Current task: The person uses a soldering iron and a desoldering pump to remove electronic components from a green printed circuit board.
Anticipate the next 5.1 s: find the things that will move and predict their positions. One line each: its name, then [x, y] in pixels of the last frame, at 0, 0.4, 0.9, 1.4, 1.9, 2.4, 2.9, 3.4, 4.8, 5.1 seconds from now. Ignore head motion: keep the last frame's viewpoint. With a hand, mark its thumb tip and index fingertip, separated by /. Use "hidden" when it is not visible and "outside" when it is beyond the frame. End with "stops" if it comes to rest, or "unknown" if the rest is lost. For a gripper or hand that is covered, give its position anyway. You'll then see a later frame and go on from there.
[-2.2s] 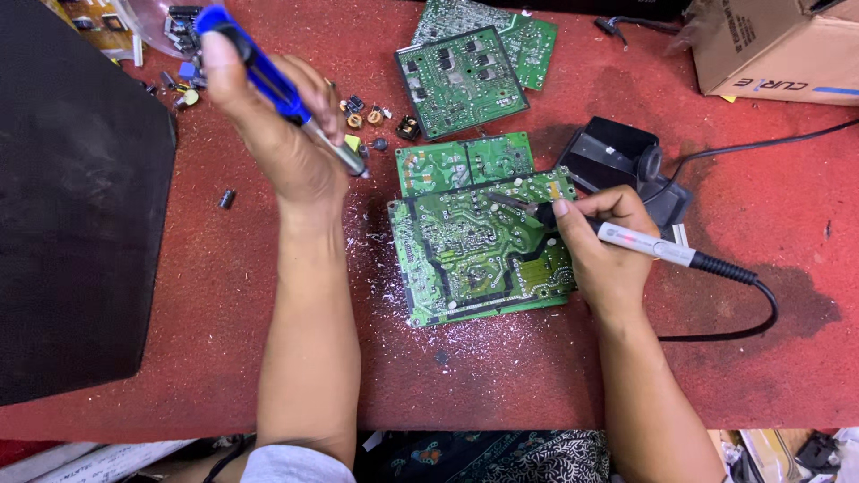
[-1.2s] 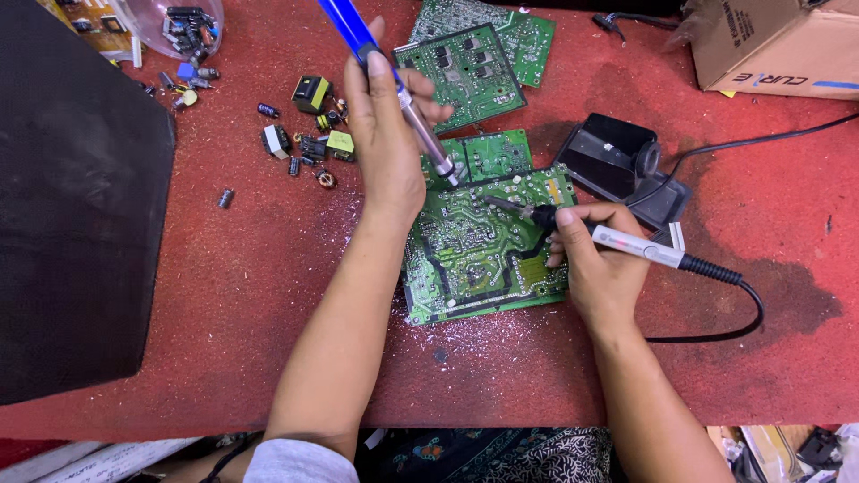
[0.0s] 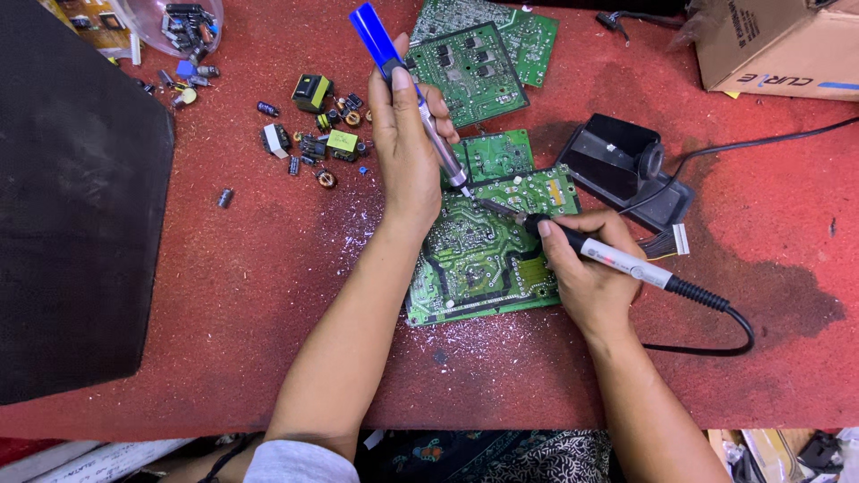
blue and silver desoldering pump: [413, 97] [414, 98] [409, 99] [409, 99] [411, 99] [411, 98] [414, 99] [496, 106] [403, 79] [419, 78]
white and black soldering iron: [595, 250] [592, 251] [588, 253] [590, 253] [592, 251] [595, 249] [597, 248] [648, 236] [621, 240] [617, 243]
left hand: [398, 77]/[402, 41] [399, 82]/[403, 43] [394, 83]/[396, 46] [394, 84]/[396, 45] [399, 83]/[401, 45] [399, 84]/[403, 44] [402, 84]/[408, 47] [505, 136]/[504, 92] [399, 75]/[436, 74] [418, 84]/[449, 87]
right hand: [547, 224]/[562, 226] [545, 223]/[560, 229] [543, 226]/[558, 229] [542, 226]/[557, 226] [545, 224]/[558, 226] [546, 222]/[559, 225] [549, 222]/[561, 225] [614, 200]/[623, 219] [582, 209]/[590, 220] [574, 211]/[583, 221]

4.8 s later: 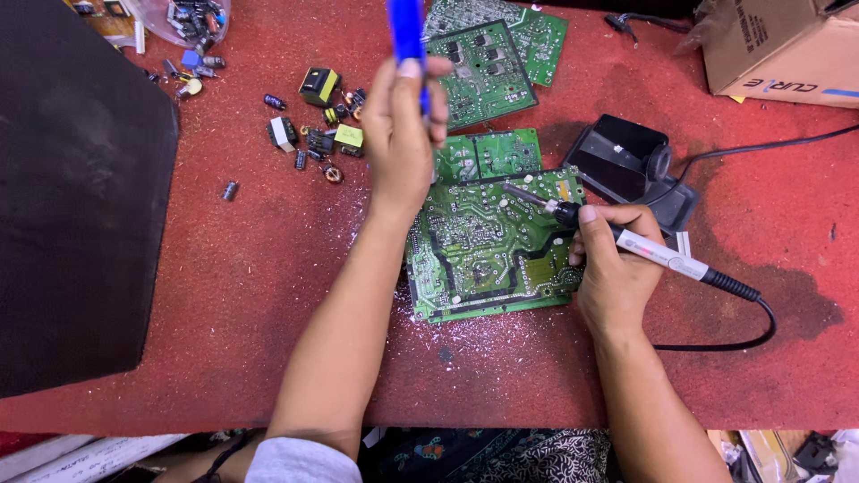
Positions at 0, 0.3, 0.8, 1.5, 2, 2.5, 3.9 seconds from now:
blue and silver desoldering pump: [415, 74] [432, 74] [402, 102] [426, 106] stops
white and black soldering iron: [627, 240] [623, 243] [609, 246] [599, 251] stops
left hand: [412, 70]/[448, 70] [431, 79]/[462, 83] [378, 78]/[420, 71] [406, 89]/[446, 78] stops
right hand: [588, 209]/[596, 220] [581, 211]/[589, 221] [566, 216]/[576, 223] [557, 220]/[566, 227] [557, 218]/[565, 225] [551, 224]/[562, 225] [556, 217]/[566, 229]

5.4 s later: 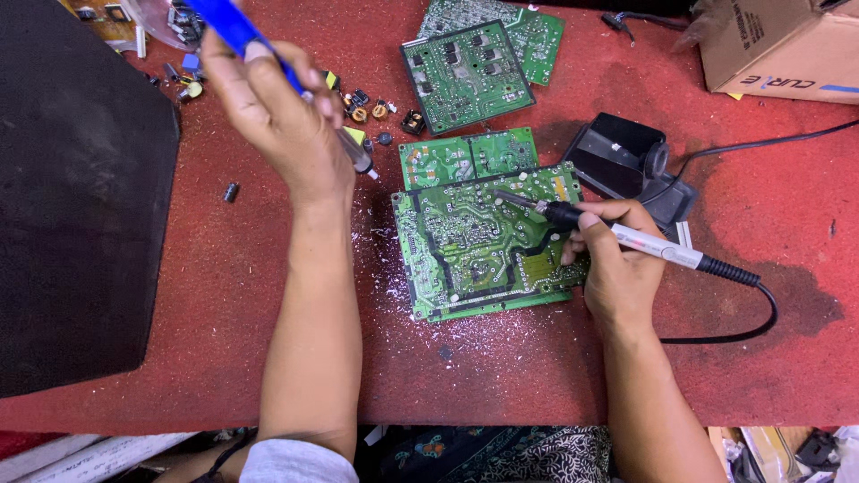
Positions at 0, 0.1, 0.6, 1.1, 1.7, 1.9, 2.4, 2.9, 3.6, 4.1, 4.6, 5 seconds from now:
blue and silver desoldering pump: [289, 76] [300, 77] [351, 58] [413, 76] [423, 87] [426, 89] stops
white and black soldering iron: [621, 235] [619, 236] [616, 240] [614, 242] [605, 244] [603, 243] [583, 262] [580, 238] [607, 186] [626, 196] [617, 197] [617, 198]
left hand: [254, 48]/[240, 20] [270, 47]/[270, 23] [363, 57]/[372, 38] [417, 65]/[441, 50] [413, 73]/[436, 50] [421, 77]/[443, 56] [430, 81]/[447, 49] [436, 84]/[451, 45] [429, 80]/[443, 45] stops
right hand: [586, 214]/[583, 213] [582, 214]/[580, 215] [581, 216]/[577, 215] [579, 218]/[575, 217] [571, 221]/[569, 220] [568, 221]/[568, 221] [549, 232]/[560, 236] [540, 215]/[554, 226] [555, 174]/[567, 181] [592, 172]/[601, 188] [583, 174]/[588, 193] [582, 175]/[589, 193]

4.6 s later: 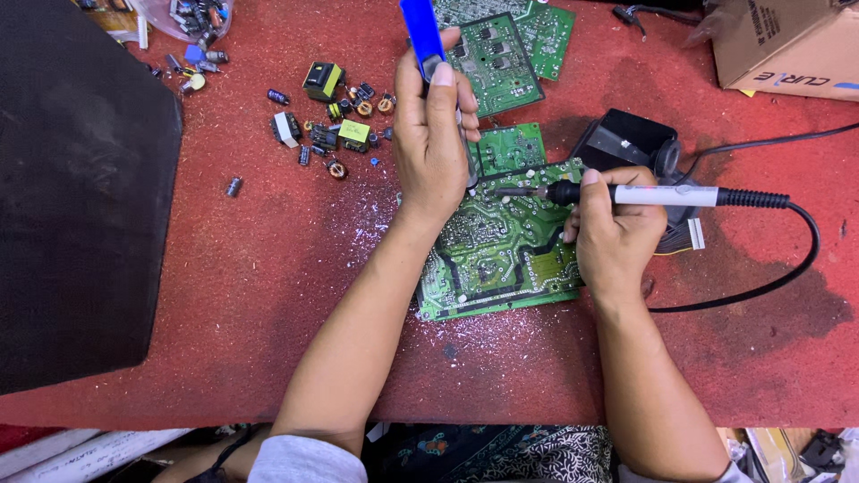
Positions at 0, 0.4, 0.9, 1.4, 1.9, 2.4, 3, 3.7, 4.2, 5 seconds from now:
blue and silver desoldering pump: [438, 81] [438, 82] [440, 80] [441, 79] [440, 82] [444, 92] [451, 93] [445, 94] [442, 94] [532, 107]
white and black soldering iron: [627, 195] [627, 196] [621, 209] [614, 214] [619, 203] [622, 199] [656, 193] [625, 199] [618, 203] [707, 183]
left hand: [440, 72]/[452, 36] [440, 73]/[452, 35] [443, 72]/[457, 36] [444, 73]/[459, 37] [440, 71]/[458, 37] [440, 77]/[457, 43] [447, 80]/[465, 45] [440, 76]/[457, 42] [436, 74]/[453, 41] [544, 135]/[542, 84]
right hand: [592, 171]/[597, 190] [592, 172]/[598, 191] [583, 181]/[593, 200] [572, 188]/[585, 201] [573, 183]/[582, 194] [573, 183]/[584, 189] [610, 170]/[618, 182] [573, 186]/[582, 187] [569, 189]/[580, 187] [663, 157]/[673, 169]

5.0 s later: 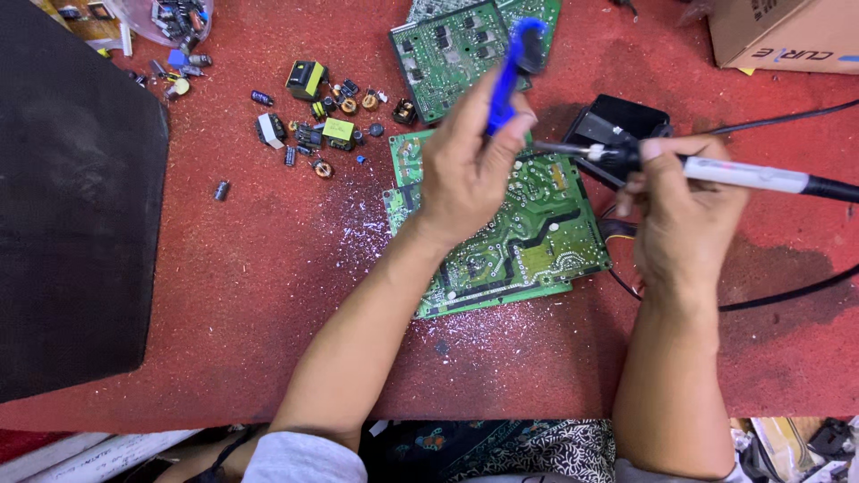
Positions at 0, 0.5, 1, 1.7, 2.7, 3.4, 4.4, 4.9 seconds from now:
blue and silver desoldering pump: [506, 97] [305, 82] [311, 80] [392, 78] [391, 84] [399, 85] [357, 163] [358, 180]
white and black soldering iron: [695, 168] [632, 177] [618, 176] [614, 178] [612, 173] [604, 153] [698, 194] [711, 210]
large green circuit board with black stripe: [493, 225] [493, 225] [493, 225] [493, 225] [493, 225] [493, 225] [496, 213] [512, 187]
left hand: [519, 125]/[515, 72] [240, 49]/[346, 80] [284, 58]/[262, 25] [372, 48]/[398, 18] [368, 51]/[390, 21] [379, 57]/[403, 30] [384, 178]/[383, 172] [396, 179]/[384, 181]
right hand: [649, 142]/[660, 154] [582, 159]/[589, 170] [569, 161]/[576, 170] [566, 162]/[573, 174] [563, 161]/[570, 172] [552, 146]/[563, 158] [678, 163]/[675, 136] [731, 192]/[702, 173]

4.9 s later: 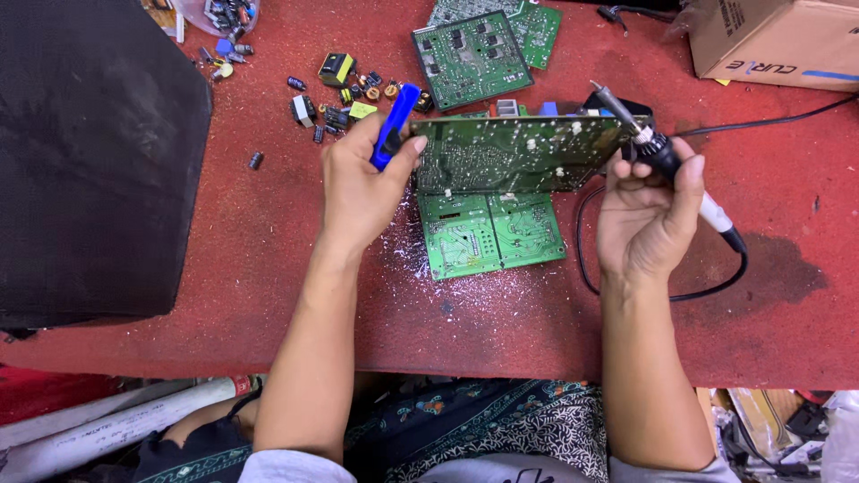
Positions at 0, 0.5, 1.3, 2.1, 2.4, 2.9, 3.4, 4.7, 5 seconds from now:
blue and silver desoldering pump: [387, 141] [382, 146] [361, 68] [380, 82] [382, 82] stops
white and black soldering iron: [685, 180] [666, 161] [599, 178] [582, 194] [578, 197] [576, 197] [574, 203] [574, 217] [568, 215]
large green circuit board with black stripe: [517, 154] [496, 191] [489, 193] stops
left hand: [419, 142]/[409, 143] [406, 162]/[396, 154] [329, 42]/[348, 28] [357, 70]/[378, 40] [359, 70]/[380, 42] [362, 69]/[380, 41] [365, 71]/[381, 42] stops
right hand: [700, 163]/[677, 149] [650, 133]/[630, 125] [567, 157]/[574, 159] [549, 173]/[560, 172] [547, 176]/[556, 174] [544, 175]/[554, 174] [544, 180]/[552, 180] [544, 186]/[558, 190] [539, 185]/[550, 188]

